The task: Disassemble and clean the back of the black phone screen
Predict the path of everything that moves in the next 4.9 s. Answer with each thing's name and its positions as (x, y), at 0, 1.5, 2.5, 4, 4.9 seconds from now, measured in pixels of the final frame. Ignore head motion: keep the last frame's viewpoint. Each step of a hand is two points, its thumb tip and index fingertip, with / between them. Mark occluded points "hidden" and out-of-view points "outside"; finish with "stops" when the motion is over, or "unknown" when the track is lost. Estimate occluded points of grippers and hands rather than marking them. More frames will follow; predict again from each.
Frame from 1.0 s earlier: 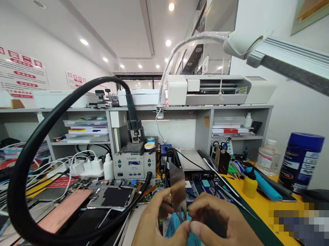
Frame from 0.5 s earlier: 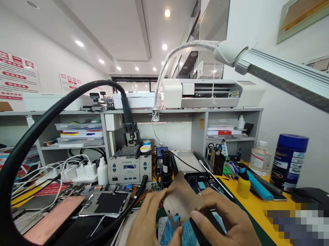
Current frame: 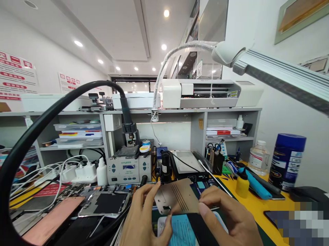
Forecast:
thin metal screen backplate: (177, 197) (167, 191) (168, 190) (169, 203) (164, 203)
left hand: (163, 209)/(159, 183) (147, 186)/(152, 175) (142, 196)/(148, 173) (149, 202)/(144, 168) (164, 217)/(153, 180)
right hand: (202, 201)/(203, 213) (203, 200)/(198, 196) (199, 200)/(190, 178) (205, 209)/(194, 170) (192, 232)/(187, 181)

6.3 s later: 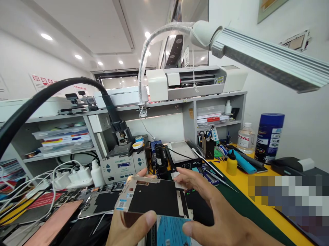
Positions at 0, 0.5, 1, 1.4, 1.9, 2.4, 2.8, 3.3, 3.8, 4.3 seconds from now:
thin metal screen backplate: (153, 197) (153, 198) (153, 196) (155, 196) (157, 196) (158, 196) (161, 190) (166, 182) (168, 182) (164, 182)
right hand: (188, 225)/(179, 169) (190, 224)/(179, 171) (189, 221)/(179, 172) (189, 216)/(179, 171) (190, 211)/(180, 170) (190, 208)/(182, 170) (193, 194)/(181, 172) (187, 173)/(179, 194) (188, 173)/(179, 191) (195, 180)/(185, 179)

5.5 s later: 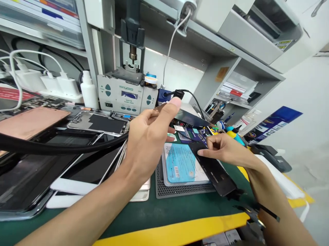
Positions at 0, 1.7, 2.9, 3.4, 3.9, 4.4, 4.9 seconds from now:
thin metal screen backplate: (184, 116) (193, 117) hidden (193, 116) stops
right hand: (198, 153)/(216, 153) (219, 154)/(233, 151) (214, 155)/(227, 152) (213, 157)/(224, 157) stops

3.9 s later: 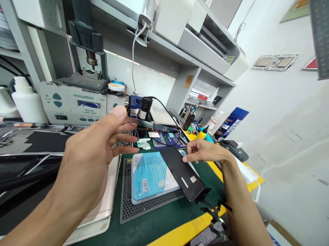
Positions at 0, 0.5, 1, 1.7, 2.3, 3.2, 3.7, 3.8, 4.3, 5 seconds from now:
thin metal screen backplate: (152, 125) (151, 126) (151, 126) (150, 125) (148, 126) (151, 127) (154, 128) (155, 128) (135, 136) (119, 124)
black phone screen: (182, 174) (182, 174) (182, 173) (183, 174) (184, 168) (185, 165) (185, 166) (185, 166) (189, 166) (179, 159)
left hand: (126, 113)/(133, 118) (126, 113)/(132, 120) (127, 112)/(133, 120) (126, 112)/(133, 119) (124, 108)/(133, 117) (124, 107)/(137, 122) (125, 109)/(139, 121) (127, 108)/(139, 122) (125, 113)/(140, 120) (111, 111)/(127, 119)
right hand: (184, 161)/(193, 158) (183, 160)/(193, 158) (183, 161)/(193, 158) (182, 160)/(192, 159) (183, 157)/(186, 154) (187, 158)/(184, 149) (186, 159)/(183, 151) (186, 159)/(183, 151) (190, 158)/(181, 144) (177, 148)/(173, 137)

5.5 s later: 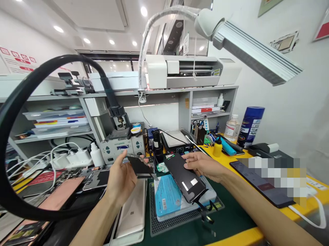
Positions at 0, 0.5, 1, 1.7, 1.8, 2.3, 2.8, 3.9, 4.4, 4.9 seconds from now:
thin metal screen backplate: (140, 166) (139, 192) (139, 202) (144, 207) (144, 207) hidden hidden hidden hidden hidden
black phone screen: (185, 177) (183, 172) (180, 172) (175, 182) (175, 183) (175, 183) (173, 191) (173, 197) (158, 180) (139, 166)
left hand: (132, 153)/(144, 155) (153, 169)/(153, 174) (145, 175)/(143, 170) (160, 166)/(161, 175) (160, 165)/(161, 175) (160, 166)/(160, 171) (162, 166)/(162, 175) (171, 174)/(175, 175) (148, 160)/(150, 159) (137, 170)/(146, 158)
right hand: (184, 167)/(181, 158) (183, 161)/(184, 157) (183, 161)/(185, 158) (180, 171)/(185, 172) (180, 172)/(184, 172) (179, 175)/(183, 176) (178, 173)/(180, 177) (179, 174)/(183, 178) (186, 163)/(181, 167) (182, 168)/(181, 177)

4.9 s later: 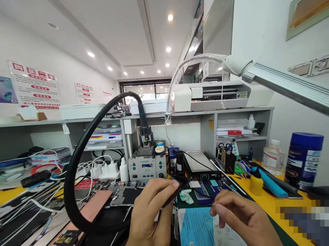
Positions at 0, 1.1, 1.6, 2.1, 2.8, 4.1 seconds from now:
black phone screen: (172, 193) (197, 201) (192, 186) (184, 190) (173, 194) (172, 186)
right hand: (216, 205)/(214, 216) (217, 214)/(210, 208) (212, 197)/(201, 187) (228, 175)/(227, 173) (220, 185)/(220, 180) (193, 210)/(189, 211)

